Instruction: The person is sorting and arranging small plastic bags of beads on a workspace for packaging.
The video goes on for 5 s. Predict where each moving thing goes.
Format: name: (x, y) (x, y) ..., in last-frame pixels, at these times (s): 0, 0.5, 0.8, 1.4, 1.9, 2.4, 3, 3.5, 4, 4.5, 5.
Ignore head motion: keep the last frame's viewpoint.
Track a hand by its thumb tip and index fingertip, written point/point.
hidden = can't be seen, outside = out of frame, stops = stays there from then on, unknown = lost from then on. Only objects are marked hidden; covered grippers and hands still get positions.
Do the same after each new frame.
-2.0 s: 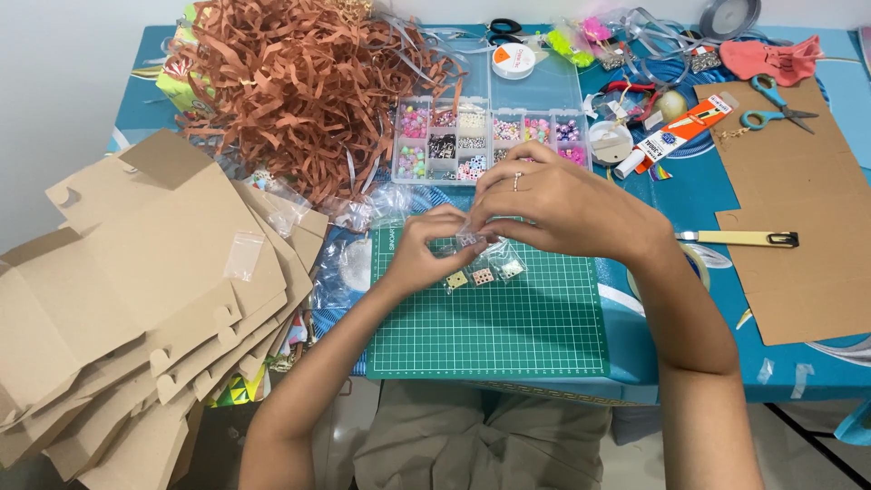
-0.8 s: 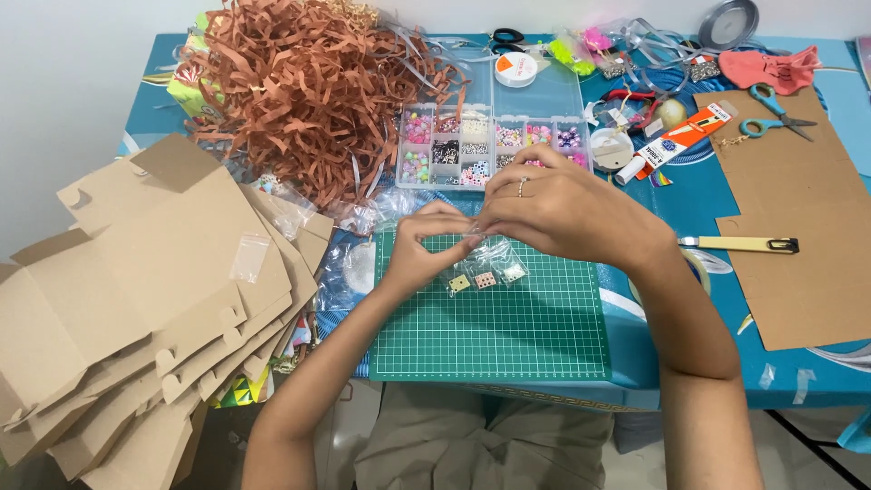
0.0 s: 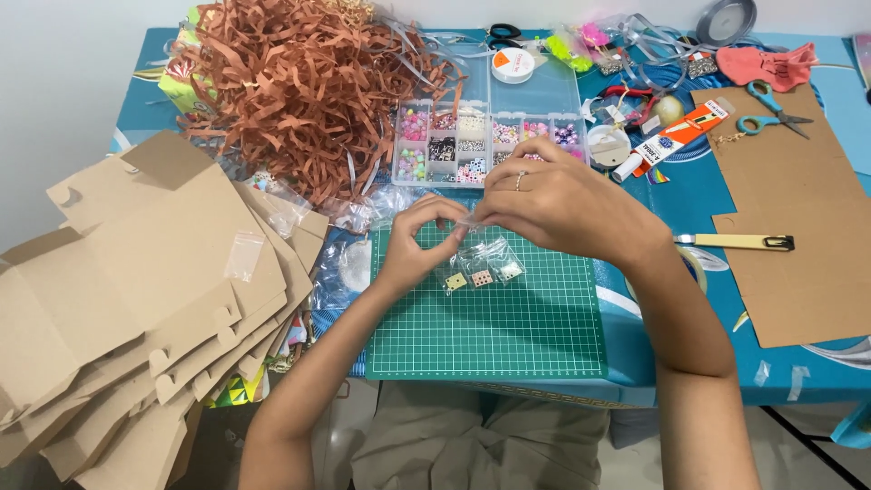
small clear bag of purple beads: (471, 229) (475, 229) (472, 236) (472, 235) (468, 227) (479, 227) (485, 231) (499, 263) (495, 260) (496, 259) (502, 264)
left hand: (467, 231)/(471, 225) (475, 232)/(475, 229) (468, 233)/(474, 225) (477, 237)/(478, 229) (465, 230)/(475, 221) (469, 222)/(483, 224) (481, 227)/(480, 212) (497, 239)/(500, 237) (490, 240)/(484, 243) (487, 238)/(478, 244) (482, 241)/(467, 254)
right hand: (486, 218)/(477, 215) (489, 215)/(484, 215) (489, 217)/(477, 216) (487, 221)/(480, 219) (492, 211)/(475, 213) (485, 205)/(492, 204) (518, 230)/(512, 209) (497, 243)/(496, 237) (494, 240)/(494, 245) (496, 230)/(491, 241) (504, 235)/(495, 228)

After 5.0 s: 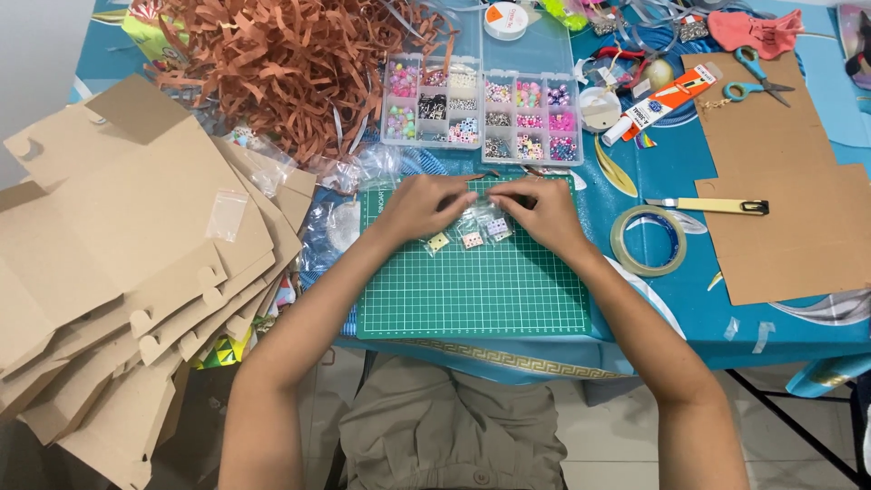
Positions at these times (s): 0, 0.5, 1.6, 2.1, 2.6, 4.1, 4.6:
small clear bag for round pastel beads: hidden hidden (419, 161) (468, 180) (471, 192) stops
left hand: (474, 200)/(459, 214) (400, 139)/(392, 149) (413, 157)/(412, 141) (456, 173)/(451, 168) (470, 184)/(473, 180) (472, 194)/(465, 195) (469, 202)/(480, 174)
right hand: (495, 194)/(487, 188) (490, 212)/(486, 210) (497, 199)/(495, 199) (482, 160)/(491, 161) (475, 172)/(471, 179) (471, 193)/(461, 188) (470, 197)/(467, 194)

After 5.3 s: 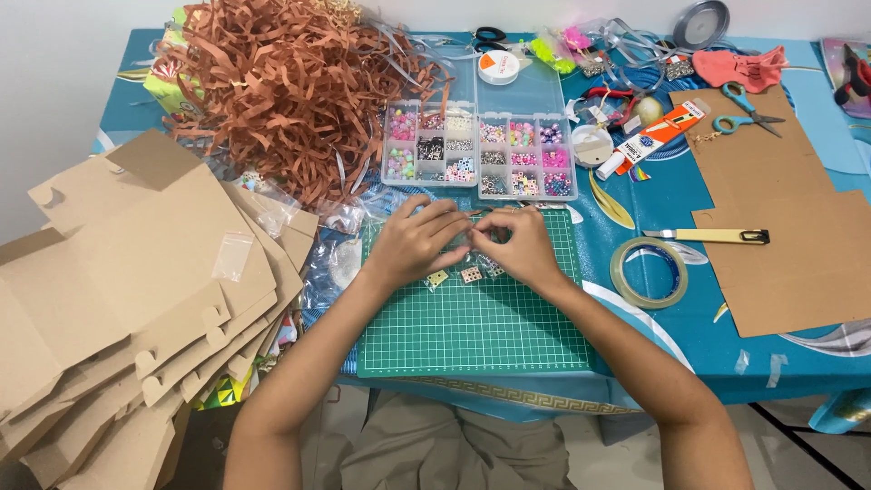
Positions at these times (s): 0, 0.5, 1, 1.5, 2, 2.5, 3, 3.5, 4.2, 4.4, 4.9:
left hand: (474, 243)/(470, 223) (474, 246)/(474, 219) (473, 244)/(473, 223) (474, 249)/(472, 217) (480, 258)/(474, 233) (480, 259)/(475, 237) (479, 255)/(473, 234) (476, 250)/(477, 228) (471, 234)/(465, 200) stops
right hand: (470, 233)/(473, 237) (472, 234)/(468, 234) (475, 234)/(473, 235) (495, 239)/(469, 231) (483, 256)/(475, 248) (471, 259)/(478, 251) (474, 260)/(476, 251) (547, 117)/(547, 118) (481, 164)/(478, 151) (468, 207)/(464, 198) (478, 179)/(475, 176)

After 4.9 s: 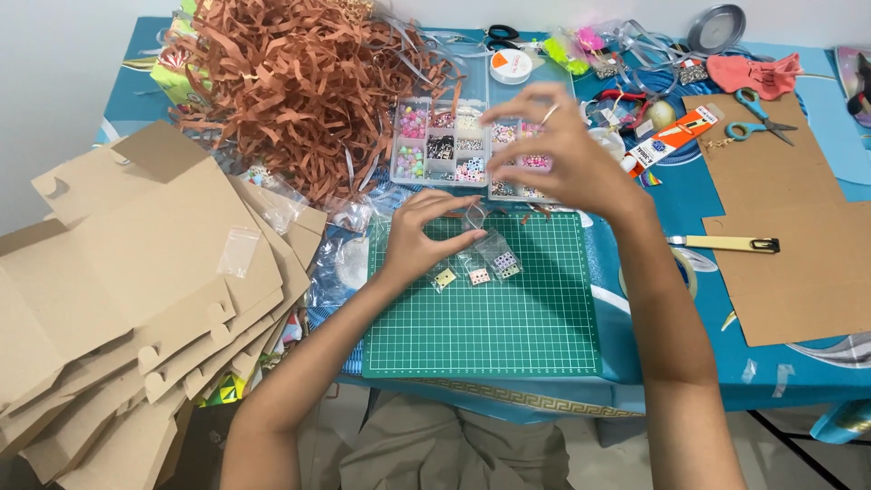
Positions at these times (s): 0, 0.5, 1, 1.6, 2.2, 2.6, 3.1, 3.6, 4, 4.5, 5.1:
small clear bag for round pastel beads: (475, 227) (476, 227) (479, 229) (467, 233) (432, 225) (454, 238) (462, 243) (461, 245) (463, 247) (457, 245) (470, 248)
left hand: (482, 235)/(477, 200) (483, 237)/(479, 202) (485, 241)/(483, 207) (459, 216)/(478, 202) (418, 211)/(452, 201) (439, 227)/(473, 216) (460, 242)/(481, 227) (458, 244)/(474, 230) (459, 245)/(480, 230) (451, 237)/(477, 226) (467, 248)/(486, 231)
right hand: (493, 179)/(490, 176) (531, 135)/(532, 130) (582, 124)/(588, 122) (535, 140)/(534, 136) (530, 131)/(534, 134) (492, 166)/(482, 165) (463, 217)/(459, 218) (542, 128)/(542, 122) (539, 132)/(537, 130) stops

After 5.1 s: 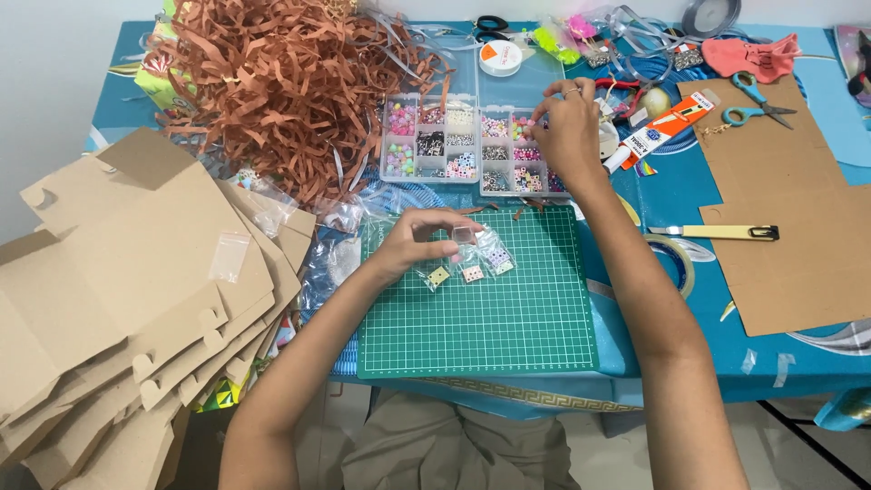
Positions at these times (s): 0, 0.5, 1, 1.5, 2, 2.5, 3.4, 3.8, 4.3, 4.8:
small clear bag for round pastel beads: (461, 245) (465, 230) (464, 229) (465, 239) (469, 243) (463, 243) (456, 238) (464, 212) (466, 213) (458, 212)
left hand: (458, 246)/(478, 228) (475, 236)/(468, 204) (475, 234)/(465, 203) (464, 243)/(475, 218) (469, 247)/(480, 224) (463, 242)/(477, 220) (460, 238)/(470, 215) (461, 215)/(471, 206) (466, 219)/(474, 214) (466, 231)/(465, 220)
right hand: (529, 129)/(536, 125) (479, 193)/(470, 180) (478, 220)/(460, 207) (504, 112)/(503, 114) (536, 118)/(530, 123) (515, 136)/(520, 138) (454, 230)/(451, 229) (474, 193)/(467, 194) stops

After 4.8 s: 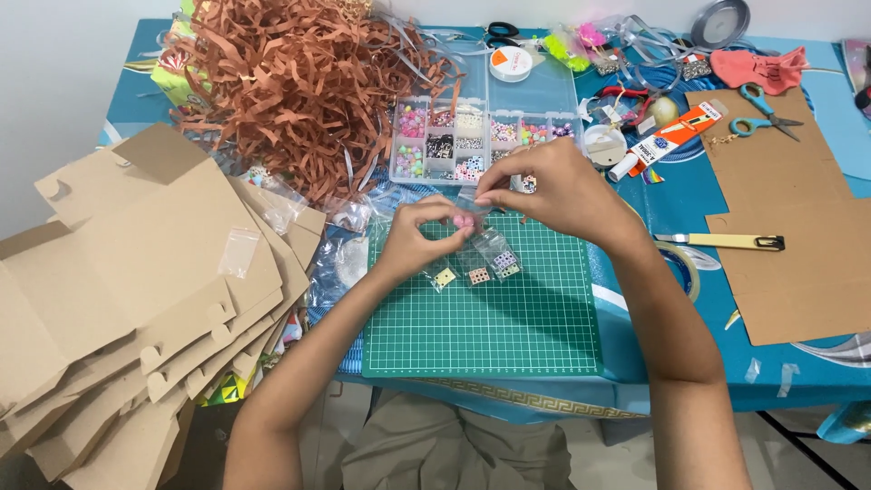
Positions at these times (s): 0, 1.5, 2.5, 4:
small clear bag for round pastel beads: (467, 212) (480, 225) (486, 291) (486, 291)
small empty clear zip bag: hidden (352, 214) (351, 213) (493, 268)
left hand: (473, 231)/(472, 221) (453, 199)/(466, 202) (480, 266)/(463, 273) (498, 285)/(511, 247)
right hand: (485, 199)/(477, 195) (487, 226)/(479, 221) (367, 222)/(369, 212) (503, 277)/(528, 299)

